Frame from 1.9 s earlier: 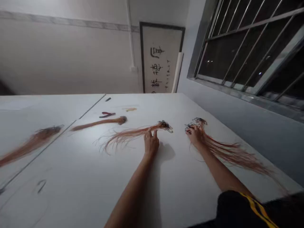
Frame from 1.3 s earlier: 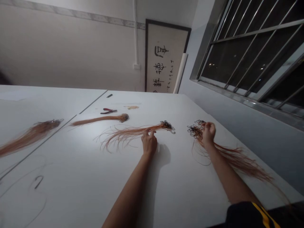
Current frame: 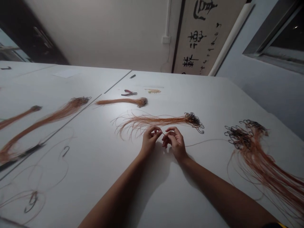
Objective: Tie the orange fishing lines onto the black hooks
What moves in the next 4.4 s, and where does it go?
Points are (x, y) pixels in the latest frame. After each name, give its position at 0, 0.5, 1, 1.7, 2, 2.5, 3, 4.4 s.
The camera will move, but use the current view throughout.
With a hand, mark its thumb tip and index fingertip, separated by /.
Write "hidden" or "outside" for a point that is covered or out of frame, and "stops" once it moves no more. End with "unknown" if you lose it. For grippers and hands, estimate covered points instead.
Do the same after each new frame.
right hand: (167, 134)/(167, 132) (162, 139)/(165, 133) (164, 138)/(162, 137) (162, 140)/(161, 142) (162, 140)/(162, 142) (162, 140)/(162, 142) (162, 140)/(162, 141) (163, 135)/(162, 138)

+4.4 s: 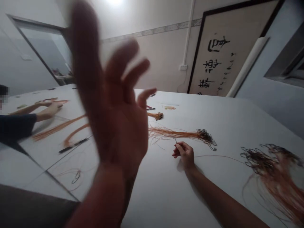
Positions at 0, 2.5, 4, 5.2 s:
black hook with orange line: (176, 142) hidden (161, 111) (157, 117)
right hand: (176, 143)/(175, 146) (173, 142)/(172, 146) (159, 119)/(158, 123) (158, 125)/(149, 130)

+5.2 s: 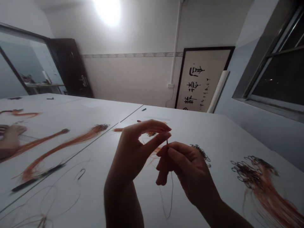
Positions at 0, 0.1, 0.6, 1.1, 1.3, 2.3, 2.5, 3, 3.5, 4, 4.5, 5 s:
black hook with orange line: (167, 141) (166, 141) (168, 141) (171, 139) (171, 138) (172, 142) (171, 141) (176, 145) (176, 148) (170, 147) (171, 141) (173, 142)
left hand: (171, 134)/(171, 130) (171, 134)/(171, 130) (171, 135)/(171, 130) (171, 135)/(177, 130) (171, 138)/(176, 135) (170, 139)/(174, 140) (173, 143)/(177, 138) (175, 142)/(174, 146) (175, 142)/(176, 145) (175, 150)/(178, 146) (169, 140)/(171, 131) (173, 140)/(176, 134)
right hand: (169, 149)/(159, 155) (168, 149)/(159, 156) (169, 151)/(161, 156) (172, 149)/(166, 157) (173, 149)/(167, 160) (174, 151)/(171, 160) (174, 152)/(171, 161) (176, 155)/(173, 166) (179, 156)/(176, 170) (176, 160)/(175, 174) (174, 153)/(170, 164) (176, 153)/(172, 163)

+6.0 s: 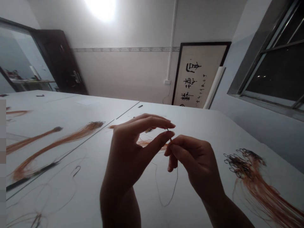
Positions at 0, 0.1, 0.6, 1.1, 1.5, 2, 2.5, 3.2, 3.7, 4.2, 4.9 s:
black hook with orange line: (170, 137) (170, 136) (170, 137) (169, 137) (170, 136) (171, 138) (173, 141) (175, 144) stops
left hand: (172, 136)/(175, 127) (172, 136)/(174, 127) (172, 135)/(172, 128) (169, 131)/(170, 128) (170, 132)/(173, 128) (169, 133)/(173, 134) (169, 131)/(174, 136) (168, 130)/(174, 140) (170, 131)/(175, 139) (171, 131)/(178, 141) (174, 132)/(178, 142)
right hand: (170, 147)/(167, 158) (170, 147)/(168, 158) (170, 146)/(167, 157) (169, 147)/(165, 155) (170, 147)/(166, 156) (172, 147)/(169, 156) (173, 146)/(170, 157) (174, 149)/(171, 160) stops

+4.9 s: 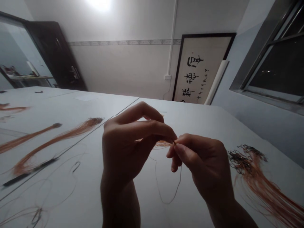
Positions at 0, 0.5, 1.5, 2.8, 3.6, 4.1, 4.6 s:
black hook with orange line: (174, 142) (174, 142) (174, 143) (173, 138) (230, 107) (191, 127) (192, 137)
left hand: (172, 128)/(177, 139) (172, 127)/(176, 139) (171, 129)/(175, 140) (175, 131)/(173, 131) (159, 137)/(169, 133) (146, 135)/(144, 136) (130, 127)/(128, 125)
right hand: (173, 148)/(170, 160) (173, 148)/(169, 161) (173, 146)/(170, 161) (174, 137)/(174, 134) (223, 114)/(226, 116) (191, 125)/(191, 127) (189, 133)/(190, 134)

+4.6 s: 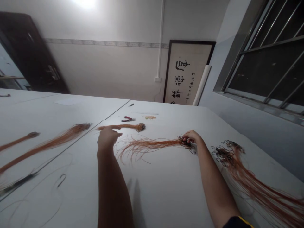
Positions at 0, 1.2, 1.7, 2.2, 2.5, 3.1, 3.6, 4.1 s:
black hook with orange line: hidden hidden (218, 150) (216, 133) (183, 123) (147, 133) (144, 142) (137, 145)
right hand: (181, 134)/(181, 135) (219, 146)/(221, 145) (218, 143)/(220, 142) (217, 134)/(218, 136) (189, 127)/(189, 128) (153, 134)/(148, 136) (151, 152)/(146, 156) (145, 159)/(140, 160)

